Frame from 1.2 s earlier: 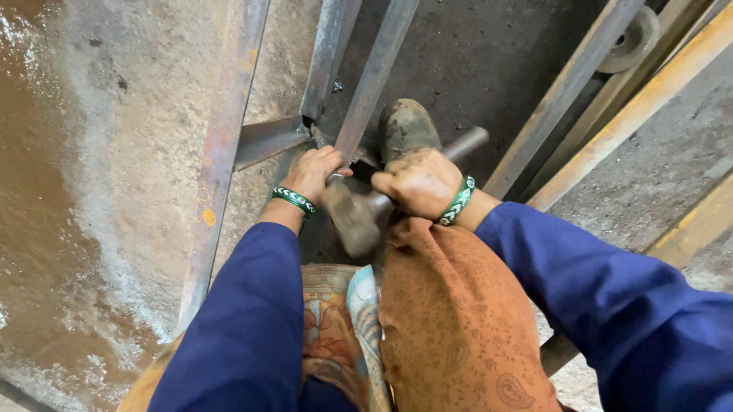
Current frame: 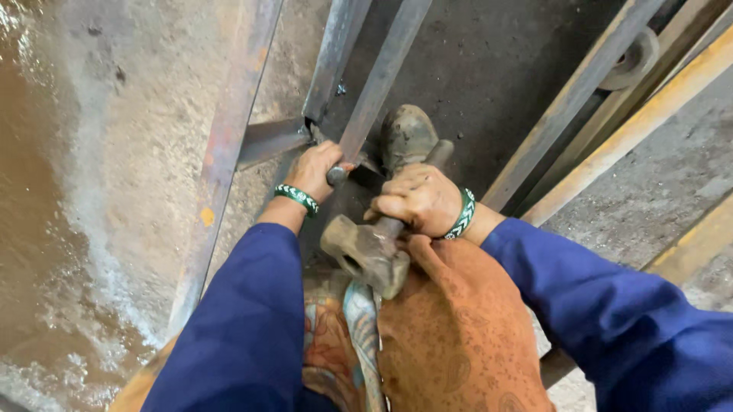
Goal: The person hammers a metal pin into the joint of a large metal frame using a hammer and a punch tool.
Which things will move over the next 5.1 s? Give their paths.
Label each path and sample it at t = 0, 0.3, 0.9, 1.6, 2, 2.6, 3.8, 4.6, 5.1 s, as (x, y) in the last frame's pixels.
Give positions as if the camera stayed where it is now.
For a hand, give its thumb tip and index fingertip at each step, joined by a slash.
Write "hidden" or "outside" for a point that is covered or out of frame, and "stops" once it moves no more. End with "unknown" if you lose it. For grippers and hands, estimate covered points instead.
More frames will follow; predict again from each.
metal hammer: (387, 231) (388, 179) (431, 121) (424, 128) (423, 128) (433, 119) (414, 251) (492, 77) (467, 98)
steel punch chisel: (326, 153) (313, 145) (331, 169) (289, 165) (287, 175) (320, 196) (353, 191) (343, 208) (353, 176)
left hand: (347, 164)/(334, 161) (335, 156)/(326, 158) (354, 173)/(343, 172) (284, 149)/(304, 159) (259, 163)/(282, 179) (318, 185)/(332, 194) (369, 176)/(365, 179) (351, 215)/(349, 220) (347, 232)/(373, 215)
right hand: (391, 209)/(385, 203) (405, 186)/(405, 175) (419, 135)/(437, 122) (415, 142)/(432, 125) (417, 143)/(431, 128) (426, 137)/(441, 118) (417, 261)/(414, 227) (465, 98)/(487, 84) (446, 118)/(469, 97)

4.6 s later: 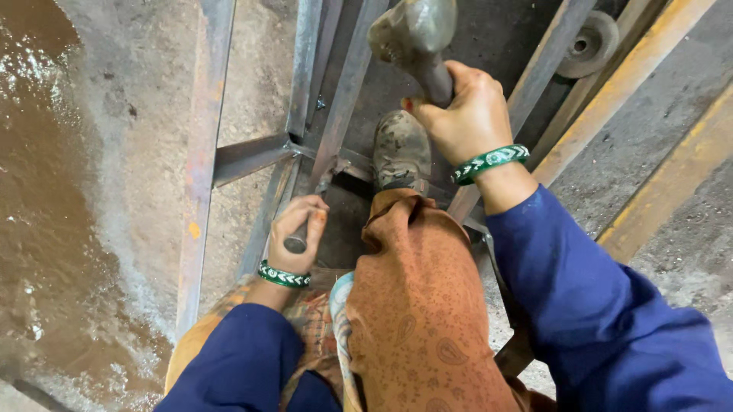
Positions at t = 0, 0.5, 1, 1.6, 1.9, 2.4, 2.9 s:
metal hammer: (433, 78) (414, 98) (419, 96) (406, 97) (414, 98) (409, 104) (414, 101)
steel punch chisel: (314, 206) (328, 176) (349, 189) (357, 172) (332, 213) (287, 176) (217, 186)
left hand: (321, 212)/(320, 218) (325, 229)/(348, 212) (351, 211)/(364, 197) (361, 196)/(370, 183) (357, 233)/(349, 227) (308, 180)/(299, 179) (245, 167)/(244, 175)
right hand: (409, 99)/(431, 84) (395, 118)/(417, 97) (398, 116)/(423, 93) (395, 117)/(415, 97) (395, 118)/(418, 93) (393, 125)/(415, 99) (399, 119)/(422, 94)

